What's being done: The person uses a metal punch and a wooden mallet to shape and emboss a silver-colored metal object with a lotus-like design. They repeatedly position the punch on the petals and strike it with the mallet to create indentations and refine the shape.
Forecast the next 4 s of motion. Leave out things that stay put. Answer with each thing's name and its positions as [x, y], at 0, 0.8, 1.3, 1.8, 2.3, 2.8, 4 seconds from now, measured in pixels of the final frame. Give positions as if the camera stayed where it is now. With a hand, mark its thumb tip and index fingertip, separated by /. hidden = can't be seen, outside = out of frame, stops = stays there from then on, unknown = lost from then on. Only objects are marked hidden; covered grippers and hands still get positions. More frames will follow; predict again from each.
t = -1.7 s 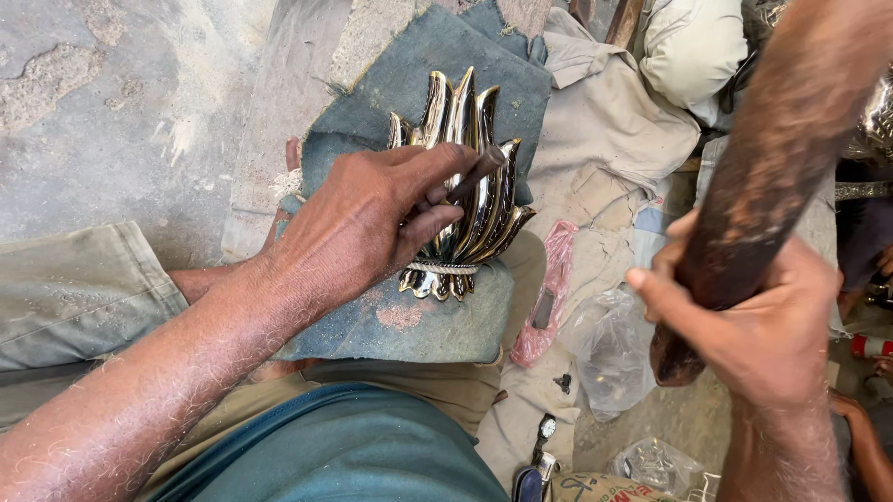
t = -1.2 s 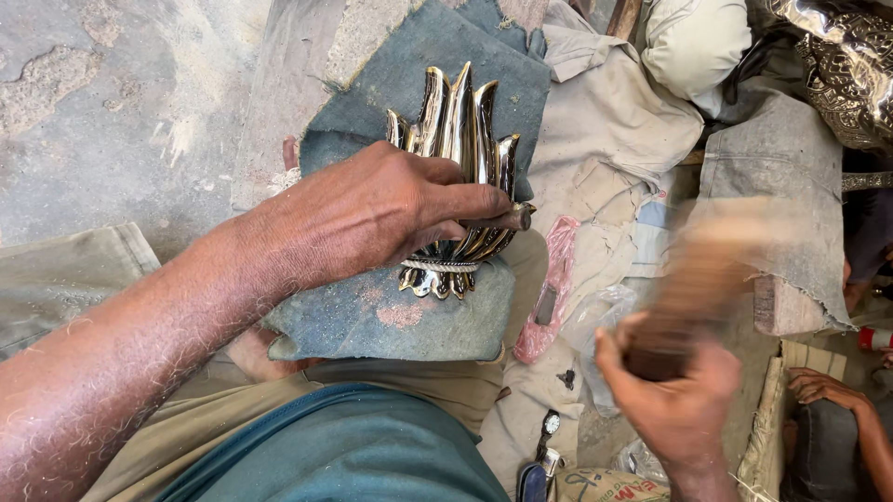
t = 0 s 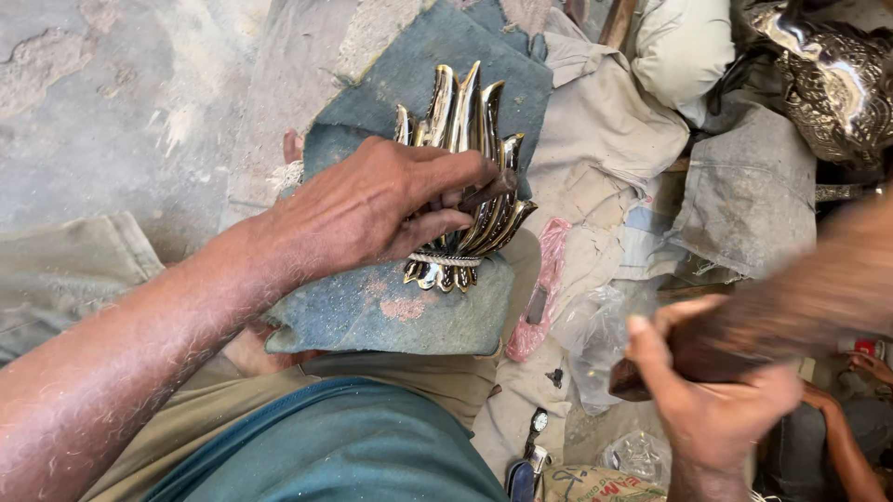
wooden mallet stick: [781, 314] [768, 348] [509, 346] [519, 422] [519, 422] [519, 422] [500, 315]
dark metal punch: [486, 192] [496, 223] [324, 141] [317, 179] [334, 193] [327, 207] [552, 68]
shiny metal lotus ornament: [460, 188] [460, 188] [460, 188] [460, 185] [432, 213] [423, 214] [451, 200]
left hand: [468, 230]/[486, 189] [473, 245]/[514, 213] [348, 195]/[326, 146] [353, 213]/[336, 176] [359, 228]/[347, 188] [351, 237]/[338, 195] [527, 101]/[549, 69]
right hand: [624, 314]/[651, 310] [613, 325]/[648, 314] [485, 351]/[502, 322] [534, 239]/[543, 209] [468, 293]/[513, 237] [507, 262]/[507, 247] [477, 344]/[486, 307]

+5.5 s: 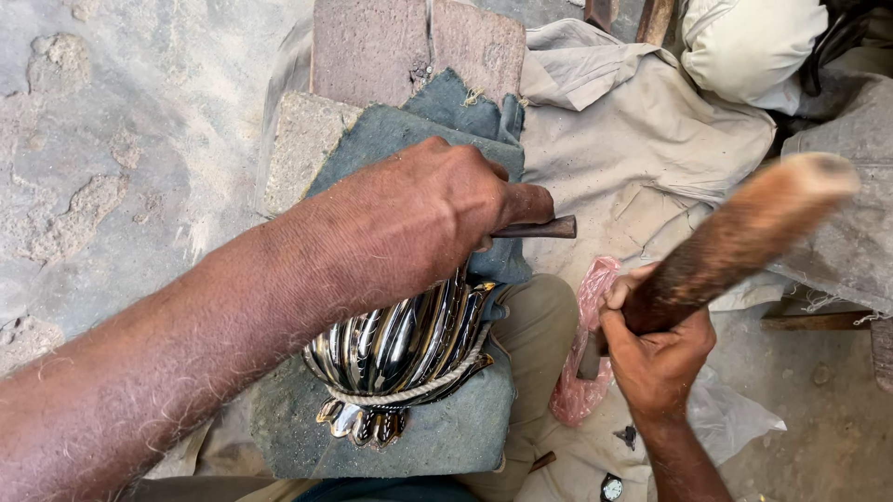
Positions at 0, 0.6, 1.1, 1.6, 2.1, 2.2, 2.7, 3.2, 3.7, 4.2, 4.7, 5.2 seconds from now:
wooden mallet stick: [719, 258] [712, 116] [621, 80] [713, 121] [770, 188] [731, 175] [727, 161] [790, 279] [644, 282] [588, 338] [650, 327] [768, 171]
dark metal punch: [533, 229] [478, 183] [435, 174] [425, 180] [487, 182] [495, 185] [506, 188] [527, 199] [521, 215] [521, 260] [518, 260] [502, 204]
left hand: [486, 210]/[551, 199] [461, 228]/[479, 160] [441, 230]/[424, 167] [451, 212]/[431, 152] [481, 230]/[492, 172] [481, 228]/[497, 168] [488, 229]/[505, 168] [508, 238]/[537, 188] [482, 250]/[526, 191] [501, 227]/[544, 246] [490, 255]/[526, 250] [471, 244]/[499, 185]
right hand: [613, 297]/[636, 271] [675, 230]/[675, 185] [668, 181]/[676, 124] [726, 221]/[756, 141] [650, 270]/[698, 210] [668, 263]/[723, 176] [681, 238]/[713, 158] [679, 297]/[714, 268] [593, 347]/[611, 309] [536, 382]/[558, 359] [574, 369]/[602, 348] [676, 245]/[705, 216]

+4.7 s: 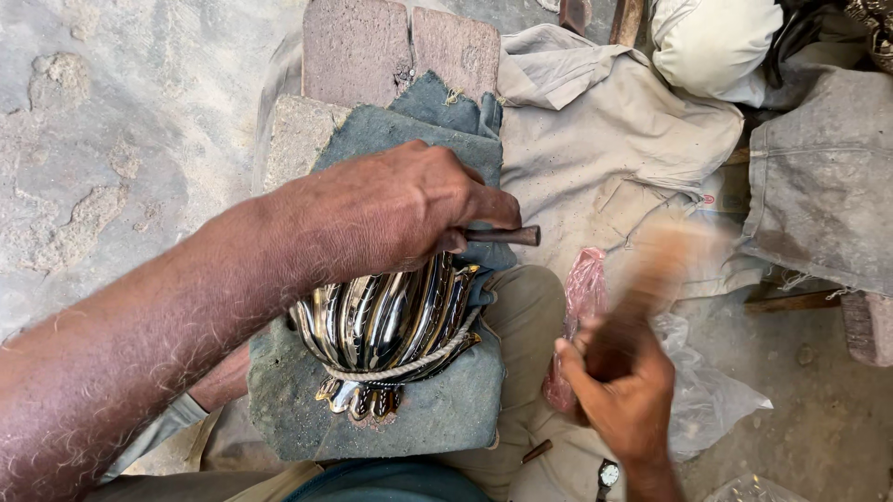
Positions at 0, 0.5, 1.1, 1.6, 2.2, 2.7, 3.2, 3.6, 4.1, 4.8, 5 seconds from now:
wooden mallet stick: [635, 304] [731, 139] [504, 70] [572, 98] [637, 146] [586, 192] [606, 283] [603, 323] [617, 316] [629, 154] [564, 131]
dark metal punch: [500, 236] [482, 181] [404, 165] [385, 162] [485, 173] [500, 186] [508, 223] [515, 253] [477, 184] [483, 191] [453, 183]
left hand: [473, 232]/[508, 227] [454, 221]/[478, 163] [421, 214]/[395, 160] [413, 196]/[376, 182] [467, 218]/[480, 158] [474, 223]/[499, 168] [471, 211]/[518, 201] [476, 238]/[529, 231] [467, 219]/[475, 180] [458, 221]/[481, 173] [449, 225]/[447, 178]
right hand: [563, 348]/[589, 325] [651, 217]/[677, 188] [607, 132]/[570, 47] [661, 167]/[643, 80] [593, 226]/[604, 165] [585, 275]/[597, 241] [571, 344]/[585, 321] [559, 365]/[582, 352] [565, 340]/[580, 314] [600, 233]/[613, 187] [618, 216]/[599, 137]

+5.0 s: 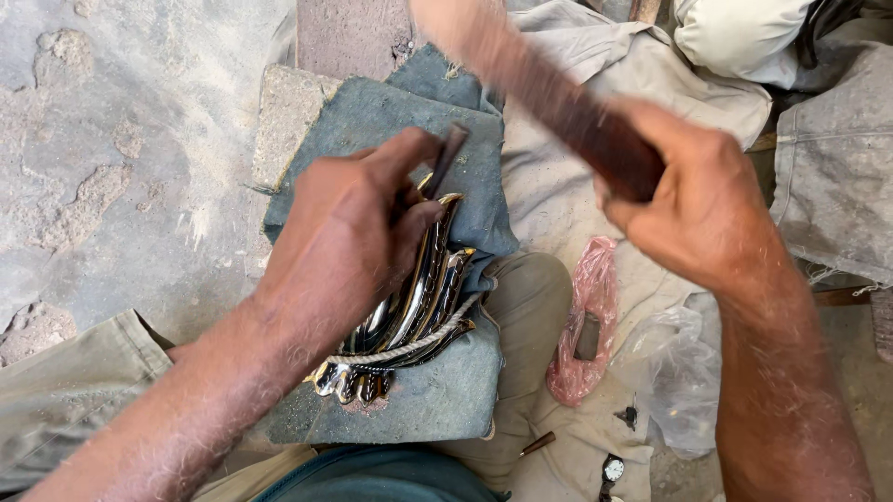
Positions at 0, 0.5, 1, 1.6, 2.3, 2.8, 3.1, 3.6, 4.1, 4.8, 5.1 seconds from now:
wooden mallet stick: [565, 112] [610, 82] [702, 154] [573, 272] [629, 294] [606, 211] [650, 148] [628, 69] [595, 39] [579, 67] [584, 89]
dark metal punch: [444, 162] [430, 161] [469, 174] [498, 220] [484, 192] [488, 186] [475, 174] [427, 163] [377, 174] [371, 186] [407, 179]
left hand: [440, 206]/[438, 157] [430, 212]/[418, 170] [448, 217]/[464, 161] [454, 206]/[506, 193] [455, 221]/[489, 173] [451, 222]/[491, 160] [450, 215]/[468, 165] [424, 213]/[419, 154] [406, 218]/[367, 186] [404, 219]/[366, 197] [422, 226]/[399, 187]
right hand: [620, 201]/[601, 118] [600, 171]/[598, 112] [626, 253]/[641, 180] [562, 331]/[573, 288] [551, 338]/[582, 312] [603, 288]/[616, 226] [609, 243]/[629, 201] [601, 153]/[610, 76] [592, 107]/[561, 19] [620, 124]/[584, 40] [619, 171]/[619, 96]

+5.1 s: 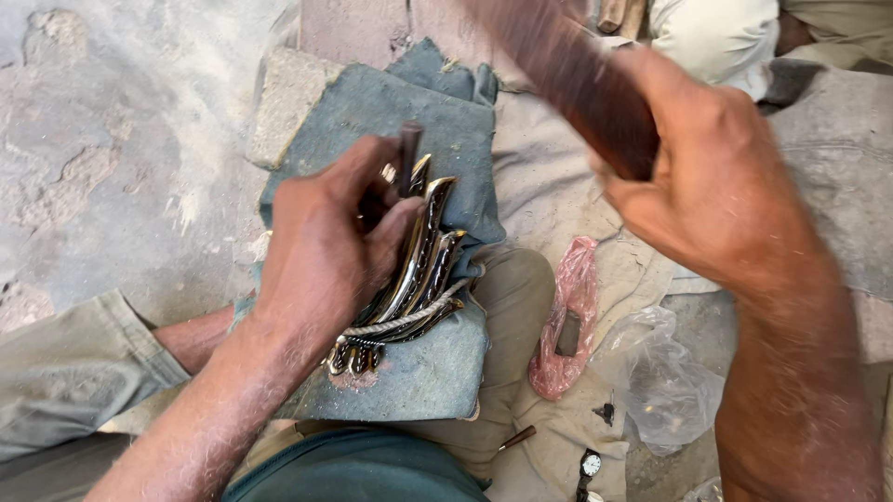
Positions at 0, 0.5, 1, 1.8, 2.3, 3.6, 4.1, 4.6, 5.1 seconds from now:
wooden mallet stick: [575, 81] [558, 192] [560, 275] [640, 247] [613, 134] [479, 54] [467, 104] [486, 172] [536, 173]
dark metal punch: [406, 160] [468, 177] [493, 226] [453, 166] [453, 166] [361, 169] [343, 185] [370, 209] [443, 196]
left hand: [418, 207]/[398, 168] [440, 215]/[461, 176] [457, 204]/[475, 211] [431, 208]/[447, 166] [428, 215]/[450, 156] [390, 214]/[358, 176] [381, 216]/[340, 202] [407, 229]/[375, 211] [427, 233]/[433, 187]
right hand: [606, 159]/[607, 88] [602, 265]/[589, 218] [527, 331]/[545, 307] [562, 305]/[584, 276] [597, 221]/[598, 189] [590, 99]/[557, 50] [602, 141]/[583, 94] [574, 222]/[582, 172] [592, 261]/[610, 240]

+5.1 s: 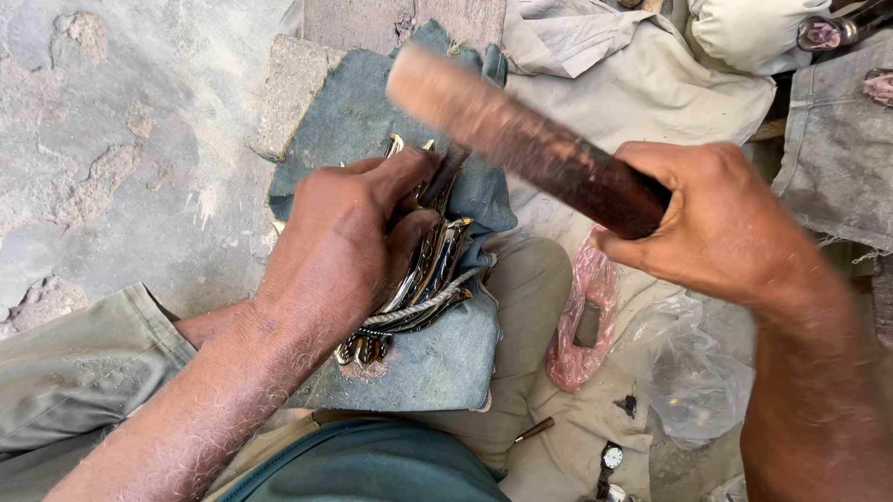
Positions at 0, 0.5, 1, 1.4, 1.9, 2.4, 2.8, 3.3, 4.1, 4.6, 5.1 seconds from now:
wooden mallet stick: [544, 151] [591, 217] [603, 308] [560, 317] [690, 156] [569, 75] [567, 32] [539, 17] [472, 139] [495, 154] [561, 169]
dark metal punch: [444, 174] [478, 191] [502, 228] [495, 245] [435, 149] [430, 144] [401, 142] [372, 149] [366, 191] [393, 190] [455, 198]
left hand: [429, 214]/[433, 165] [439, 216]/[474, 190] [464, 218]/[460, 228] [466, 209]/[496, 232] [426, 202]/[433, 147] [420, 206]/[420, 148] [410, 203]/[396, 151] [399, 200]/[362, 174] [396, 207]/[361, 205] [420, 223]/[399, 195] [443, 236]/[448, 190]
right hand: [606, 241]/[624, 217] [575, 298]/[589, 271] [532, 356]/[545, 345] [518, 372]/[533, 356] [598, 262]/[630, 198] [591, 182]/[591, 120] [574, 134]/[547, 35] [563, 111]/[529, 12] [600, 179]/[598, 89] [594, 205]/[610, 170] [598, 264]/[610, 240]

